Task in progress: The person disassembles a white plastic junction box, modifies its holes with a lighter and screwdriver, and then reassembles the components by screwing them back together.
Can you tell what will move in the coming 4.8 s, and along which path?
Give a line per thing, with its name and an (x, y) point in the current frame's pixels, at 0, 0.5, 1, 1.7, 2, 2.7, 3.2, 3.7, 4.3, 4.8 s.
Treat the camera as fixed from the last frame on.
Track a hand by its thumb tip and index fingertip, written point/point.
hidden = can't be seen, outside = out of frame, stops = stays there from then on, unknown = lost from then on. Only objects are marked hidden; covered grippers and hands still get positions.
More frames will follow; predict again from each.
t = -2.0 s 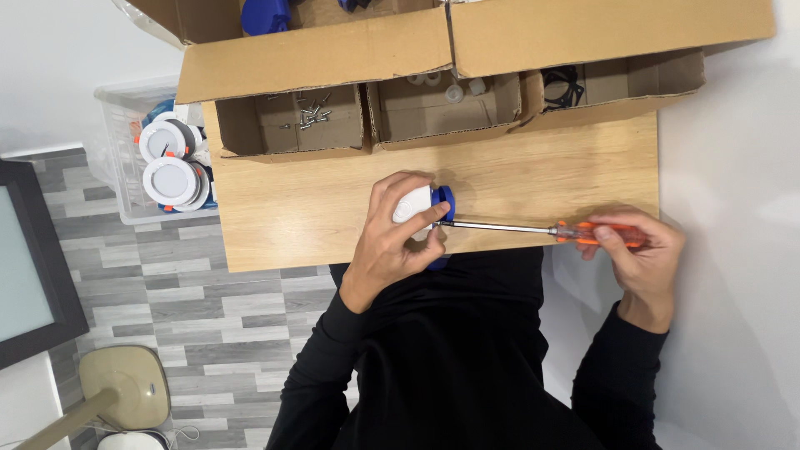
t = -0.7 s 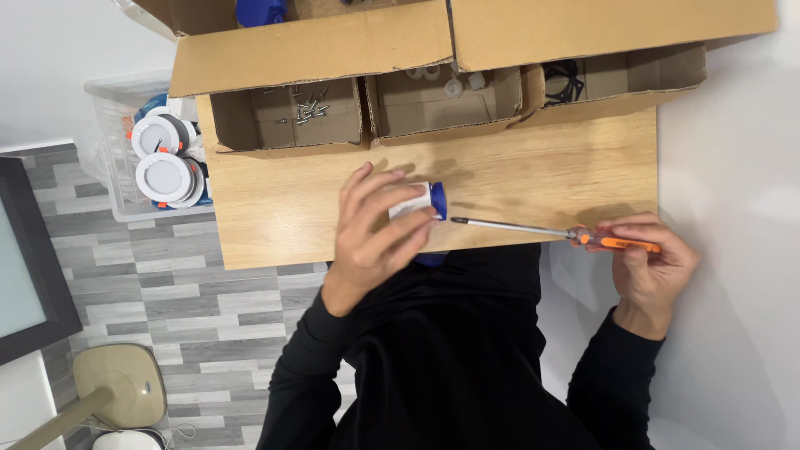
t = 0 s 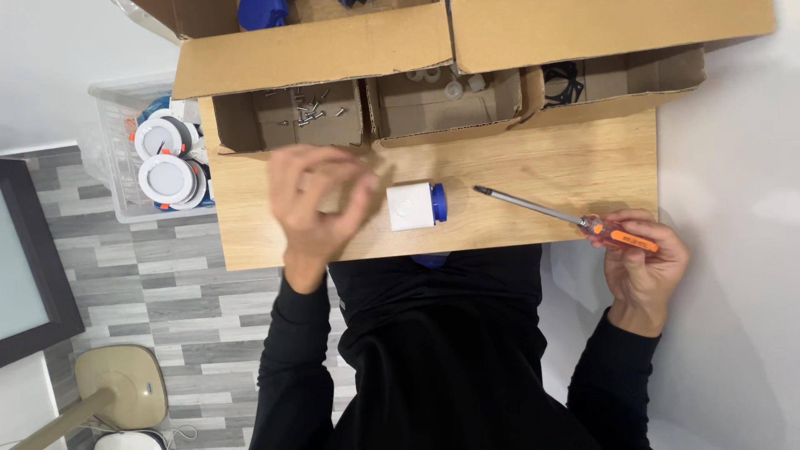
orange-handled screwdriver: (572, 219) (574, 219) (558, 226) (550, 228) (549, 230) (544, 227) (545, 228) (544, 231) stops
left hand: (368, 174)/(355, 175) (453, 225)/(430, 186) (448, 227)/(435, 202) (436, 226)/(438, 212) stops
right hand: (633, 252)/(626, 226) (653, 227)/(645, 221) (639, 227)/(632, 223) (626, 227)/(621, 222) (624, 224)/(610, 222) (609, 239)/(600, 219) (593, 239)/(608, 226) (589, 237)/(599, 228) (593, 237)/(602, 217) (597, 221)/(587, 215)

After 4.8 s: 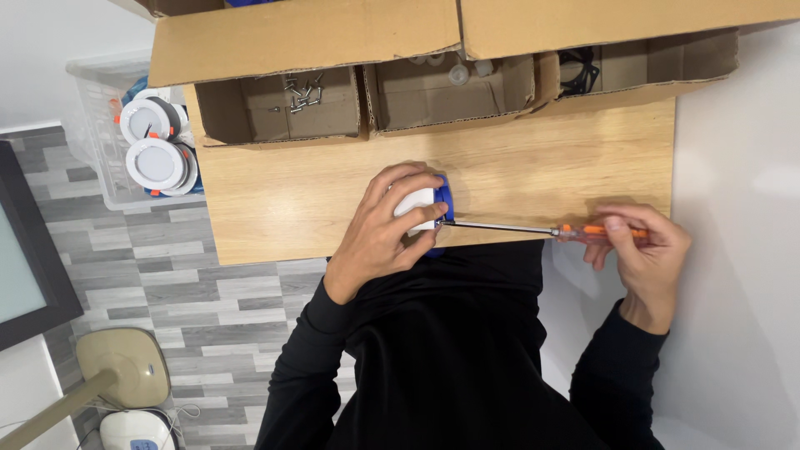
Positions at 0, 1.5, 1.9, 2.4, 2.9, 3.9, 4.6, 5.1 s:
blue socket with hinged lid: (444, 200) (445, 200) (447, 201) (446, 201) (446, 205) (443, 212) stops
left hand: (440, 218)/(444, 209) (442, 224)/(444, 214) (442, 223)/(444, 215) (441, 224)/(443, 216) (438, 227)/(442, 221) (443, 231)/(438, 230) (435, 236)/(439, 237) (437, 235)/(440, 237)
right hand: (609, 218)/(598, 211) (603, 225)/(608, 211) (599, 258)/(610, 210) (600, 239)/(615, 226) (598, 243)/(623, 252) (603, 264)/(629, 279) (592, 246)/(621, 255) (598, 236)/(621, 233)

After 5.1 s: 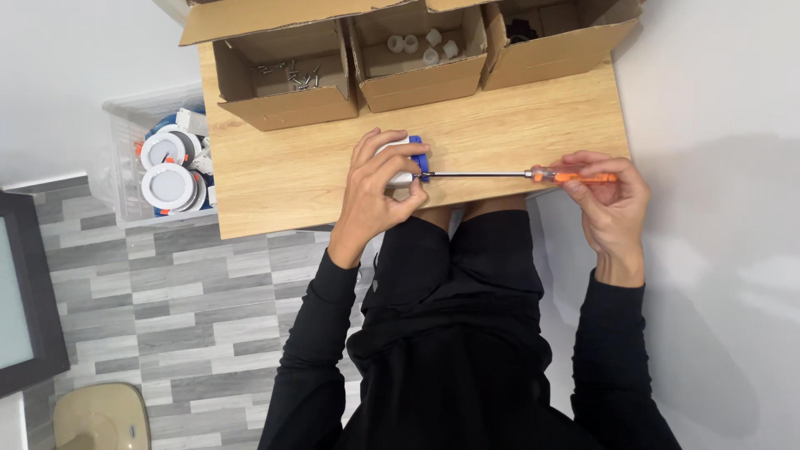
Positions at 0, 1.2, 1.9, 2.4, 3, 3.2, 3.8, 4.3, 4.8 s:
orange-handled screwdriver: (524, 174) (523, 165) (549, 139) (503, 108) (479, 118) (479, 118) (465, 120) (467, 108) (467, 108)
blue socket with hinged lid: (419, 156) (418, 162) (415, 166) (415, 163) (416, 156) (418, 146) (402, 146) outside outside
left hand: (418, 181)/(419, 177) (412, 182)/(416, 176) (414, 172)/(407, 167) (303, 77)/(284, 93) (419, 185)/(419, 131) (423, 180)/(426, 115) (418, 180)/(416, 125) (486, 17)/outside outside
right hand: (565, 178)/(584, 171) (562, 177)/(577, 158) (602, 138)/(613, 136) (548, 103)/(554, 99) (510, 126)/(522, 110) (512, 125)/(523, 109) (498, 129)/(504, 110) outside outside

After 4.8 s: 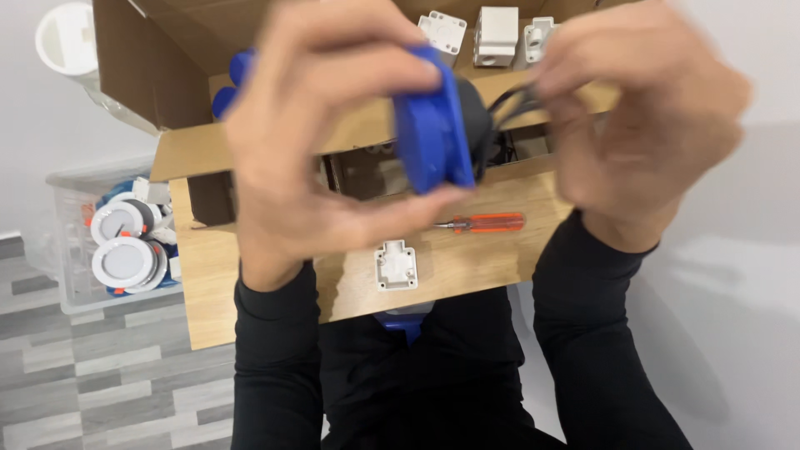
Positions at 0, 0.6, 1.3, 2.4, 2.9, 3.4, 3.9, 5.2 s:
orange-handled screwdriver: (448, 225) (448, 225) (462, 232) (402, 174) (422, 155) (368, 136) (407, 161) (421, 184)
blue socket with hinged lid: (438, 125) (12, 174) outside (46, 262) (82, 208) (63, 128) (75, 202) (25, 232)
left hand: (483, 173)/(425, 60) outside outside outside/(93, 180) (0, 146)/(130, 134) outside/(117, 65) outside/(109, 111) outside/(8, 157)
right hand: (547, 55)/(550, 84) (544, 150)/(544, 137) (451, 231)/(448, 227) (422, 147)/(385, 175) (423, 129)/(404, 142) (389, 132)/(338, 112) (440, 120)/(386, 145) (472, 132)/(415, 177)

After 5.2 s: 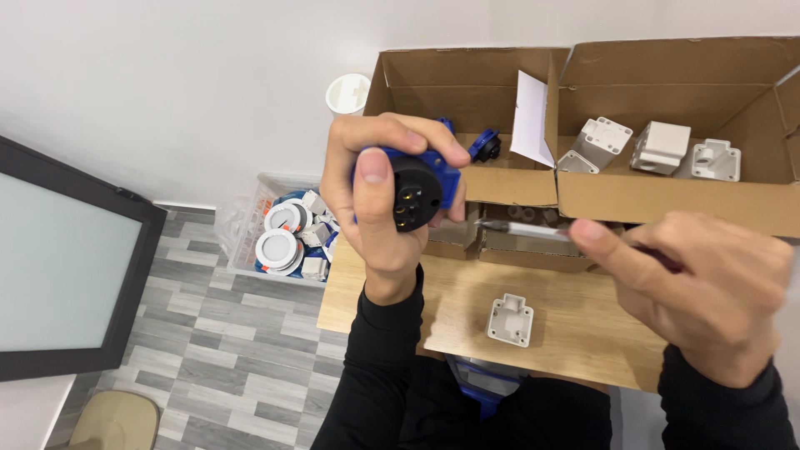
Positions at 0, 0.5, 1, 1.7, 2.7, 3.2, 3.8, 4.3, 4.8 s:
orange-handled screwdriver: (594, 239) (579, 239) (545, 248) outside (689, 203) (667, 232) (652, 242) stops
blue socket with hinged lid: (416, 186) (447, 195) (435, 202) (505, 131) (542, 162) (551, 158) (561, 172) stops
left hand: (380, 154)/(410, 151) (426, 158)/(452, 159) (412, 174)/(437, 164) (529, 176)/(485, 71) (564, 212)/(580, 82) (515, 131)/(599, 91) (541, 141)/(613, 109) stops
right hand: (644, 213)/(590, 232) (577, 219)/(543, 224) (555, 238)/(516, 229) outside/(755, 114) (655, 209)/(652, 137) (569, 224)/(629, 144) (546, 220)/(614, 158) (551, 213)/(610, 160) (553, 209)/(610, 159)

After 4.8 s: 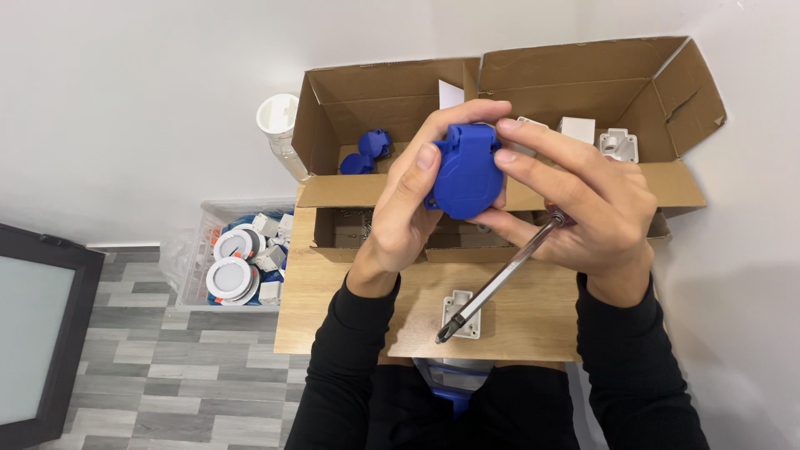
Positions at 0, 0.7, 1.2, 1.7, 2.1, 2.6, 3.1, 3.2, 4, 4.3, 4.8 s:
orange-handled screwdriver: (549, 226) (546, 229) (544, 230) (555, 218) (585, 187) (597, 135) (601, 138) (601, 139) (599, 144) (594, 152) (588, 164)
blue socket with hinged lid: (466, 171) (465, 173) (465, 176) (471, 178) (465, 177) (473, 183) (474, 186) (473, 187) (469, 186) stops
left hand: (434, 148)/(502, 108) (433, 149)/(501, 106) (434, 152)/(506, 108) (428, 144)/(501, 113) (421, 137)/(510, 118) (440, 143)/(520, 152) (443, 145)/(523, 155) (444, 146)/(522, 156) (446, 146)/(516, 136) (446, 145)/(521, 134) (441, 142)/(514, 131)
right hand: (467, 206)/(505, 155) (467, 207)/(502, 158) (465, 208)/(504, 163) (474, 231)/(510, 159) (545, 199)/(517, 154) (577, 129)/(537, 158) (583, 142)/(536, 157) (583, 143)/(537, 158) (584, 160)/(525, 154) (580, 170)/(527, 156) (566, 188)/(516, 156)

